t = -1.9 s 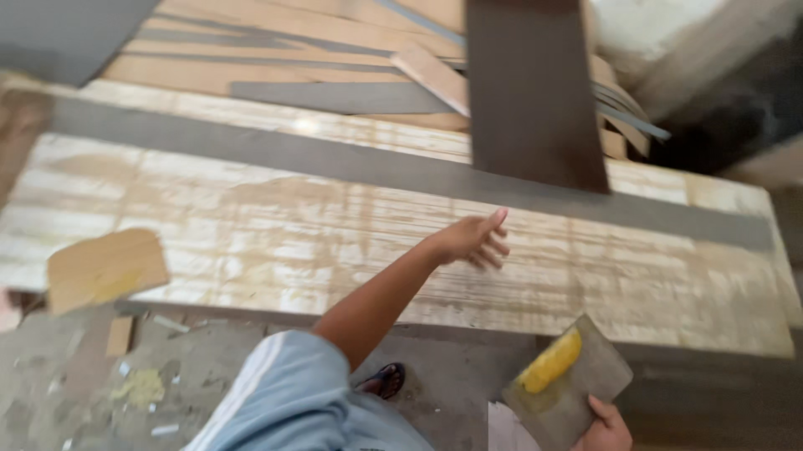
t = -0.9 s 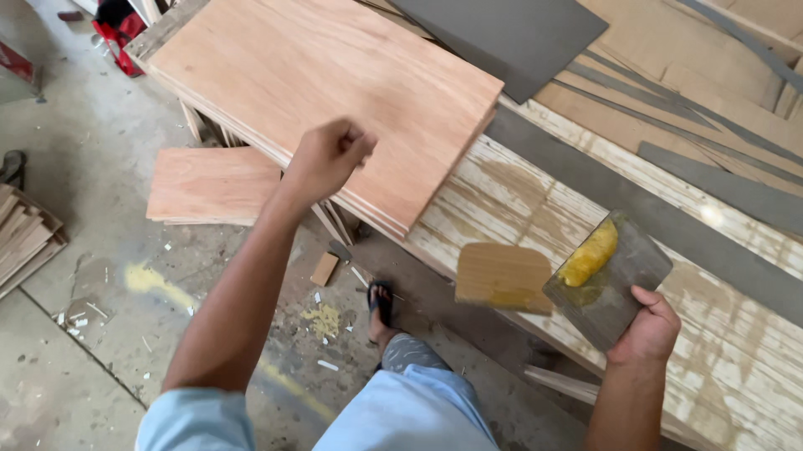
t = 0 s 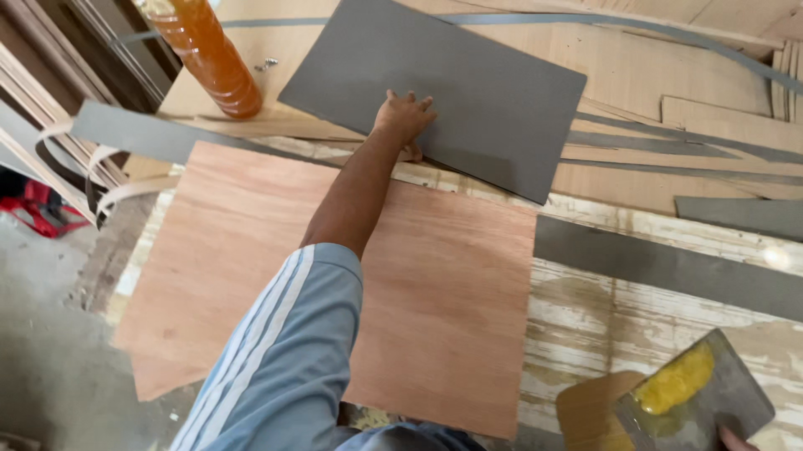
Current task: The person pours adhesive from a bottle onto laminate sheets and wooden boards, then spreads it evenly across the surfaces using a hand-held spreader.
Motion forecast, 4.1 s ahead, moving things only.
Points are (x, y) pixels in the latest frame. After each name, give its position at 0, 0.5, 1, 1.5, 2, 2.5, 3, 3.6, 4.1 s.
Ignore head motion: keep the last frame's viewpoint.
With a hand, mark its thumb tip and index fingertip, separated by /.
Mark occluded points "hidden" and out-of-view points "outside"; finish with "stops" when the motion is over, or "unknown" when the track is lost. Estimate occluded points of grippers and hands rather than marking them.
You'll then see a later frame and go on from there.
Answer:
grey glue spreader: (694, 395) (695, 426) outside outside (563, 296) (473, 222) (483, 225) (485, 222) (487, 359)
grey laminate sheet: (437, 98) (436, 64) (301, 34) (274, 260) (324, 275) (321, 280) (325, 279) (326, 279) (325, 272)
left hand: (411, 162)/(437, 125) (432, 120)/(438, 112) (349, 43)/(369, 31) (311, 380)/(323, 376) (330, 417)/(356, 361) (347, 418)/(375, 370) stops

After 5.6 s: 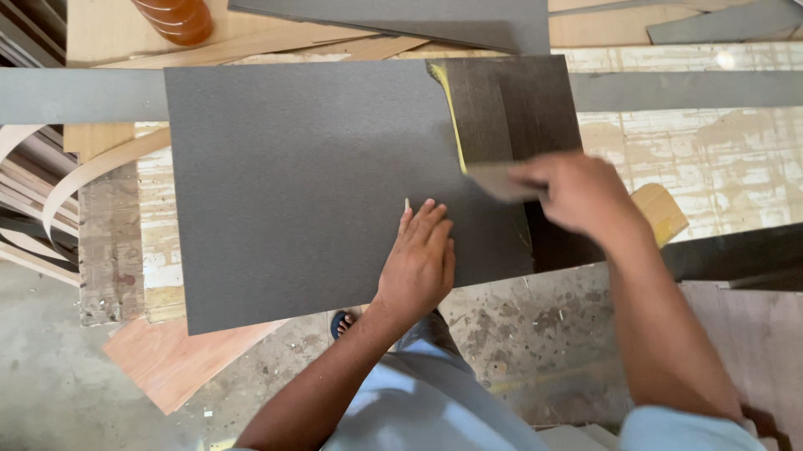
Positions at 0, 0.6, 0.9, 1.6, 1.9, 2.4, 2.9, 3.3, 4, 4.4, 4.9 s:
grey glue spreader: (514, 179) (452, 137) (429, 84) (460, 270) (458, 325) (362, 84) (354, 83) (404, 313) (302, 91) (296, 76) (328, 372)
left hand: (449, 249)/(452, 229) (404, 295)/(393, 261) (383, 316)/(373, 263) (377, 312)/(370, 263) (377, 312)/(374, 261) (319, 319)/(306, 262) (318, 319)/(305, 264) (316, 320)/(306, 263) (254, 329)/(219, 286) (262, 325)/(228, 281) (251, 332)/(220, 285)
right hand: (548, 202)/(515, 183) (492, 174)/(456, 133) (439, 113)/(414, 76) (496, 291)/(460, 273) (488, 339)/(454, 320) (367, 107)/(338, 71) (402, 111)/(363, 85) (444, 339)/(404, 319) (315, 113)/(281, 77) (337, 100)/(300, 80) (353, 383)/(342, 376)

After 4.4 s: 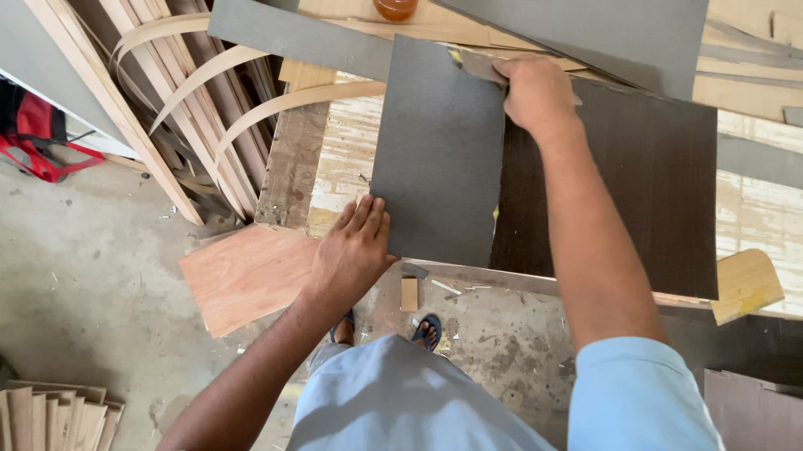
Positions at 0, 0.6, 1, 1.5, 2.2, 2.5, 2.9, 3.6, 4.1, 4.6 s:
grey glue spreader: (496, 69) (473, 315) (507, 101) (445, 62) (694, 138) (732, 148) (647, 105) (506, 153) (676, 186) (791, 201)
grey laminate sheet: (545, 169) (548, 176) (547, 173) (543, 169) (523, 176) (523, 180) (541, 172) (554, 178) (529, 177) (539, 177)
left hand: (395, 267)/(386, 221) (399, 267)/(385, 221) (408, 162)/(380, 163) (406, 164)/(379, 163) (378, 160)/(358, 181) (375, 159)/(356, 182) (379, 155)/(359, 171) (383, 158)/(369, 176) stops
right hand: (523, 97)/(496, 72) (498, 329)/(480, 323) (540, 140)/(522, 123) (475, 87)/(467, 91) (744, 160)/(686, 156) (782, 163)/(730, 162) (692, 125)/(663, 113) (538, 156)/(490, 170) (728, 203)/(667, 207) outside/(781, 201)

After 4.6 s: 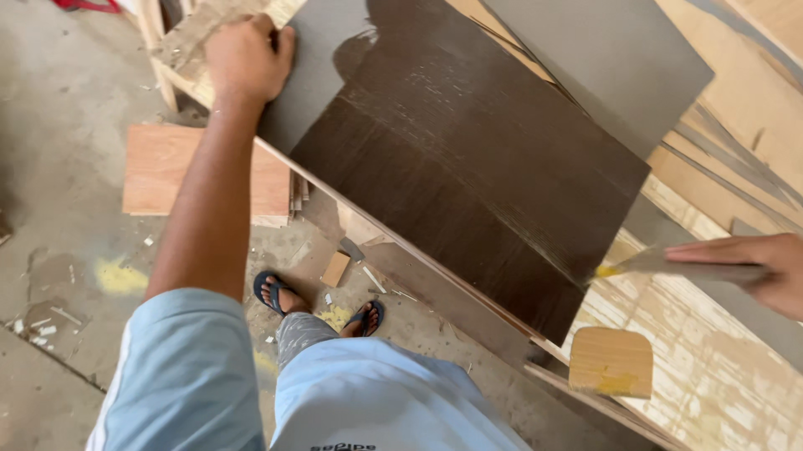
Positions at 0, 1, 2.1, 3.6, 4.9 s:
grey glue spreader: (678, 264) (305, 129) (474, 207) (526, 249) (408, 155)
grey laminate sheet: (454, 144) (453, 142) (454, 136) (455, 145) (438, 130)
left hand: (292, 30)/(273, 43) (295, 29)/(283, 43) (310, 39)/(279, 44) (310, 42)/(275, 46) (311, 44)/(296, 47)
right hand: (718, 276)/(668, 259) (329, 160)/(334, 163) (499, 244)/(448, 219) (527, 292)/(520, 282) (408, 201)/(408, 193)

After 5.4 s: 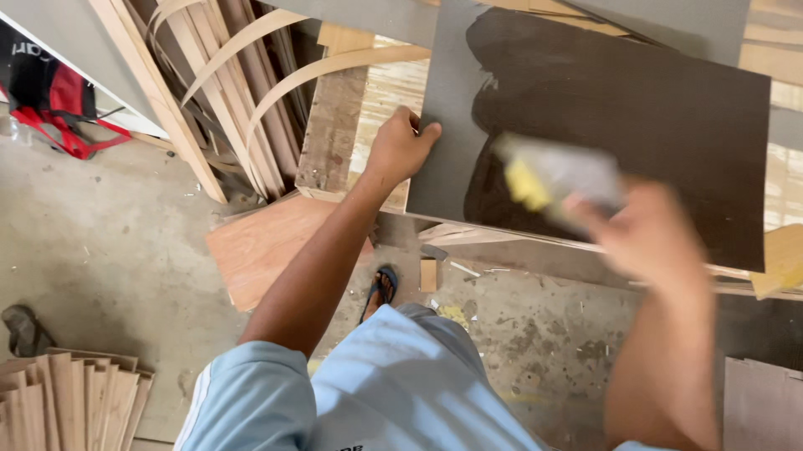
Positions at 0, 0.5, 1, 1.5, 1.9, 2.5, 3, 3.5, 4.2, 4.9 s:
grey glue spreader: (560, 175) (596, 63) (487, 19) outside (487, 11) (437, 229) (519, 96) (497, 87) (492, 133) (437, 164)
grey laminate sheet: (592, 132) (587, 122) (570, 113) (575, 116) (576, 114) (578, 120) (582, 126) (571, 126) (582, 128) (571, 132)
left hand: (438, 133)/(418, 139) (436, 139)/(417, 146) (425, 173)/(412, 177) (426, 172)/(410, 175) (426, 171)/(408, 176) (418, 143)/(419, 144) (422, 144)/(419, 147) (417, 144)/(420, 149) (417, 185)/(418, 185) (378, 157)/(387, 160)
right hand: (570, 207)/(576, 200) (599, 84)/(606, 91) (496, 11)/(500, 6) outside (523, 34)/(504, 18) (471, 260)/(437, 237) (546, 140)/(534, 115) (493, 98)/(504, 96) (520, 165)/(503, 160) (452, 205)/(453, 205)

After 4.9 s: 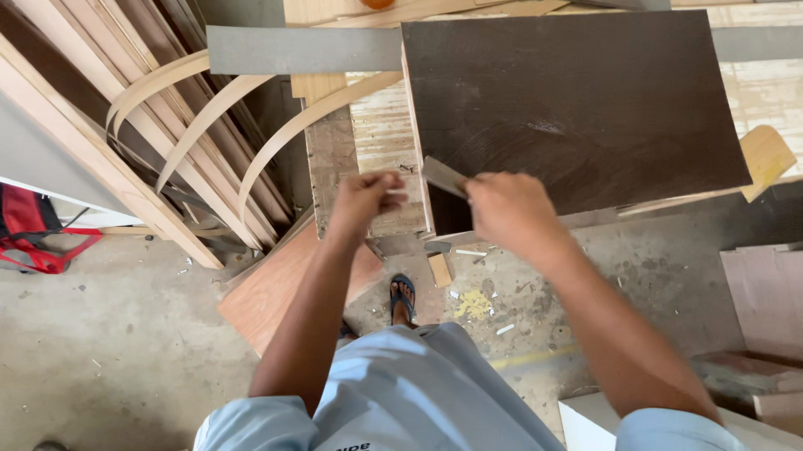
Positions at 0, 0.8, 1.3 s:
grey glue spreader: (452, 179) (688, 358) outside
grey laminate sheet: (571, 118) (570, 127) (608, 129)
left hand: (392, 189)/(398, 187) (438, 161)/(438, 164) (483, 153)/(495, 135)
right hand: (479, 213)/(477, 212) (695, 385)/(703, 349) outside

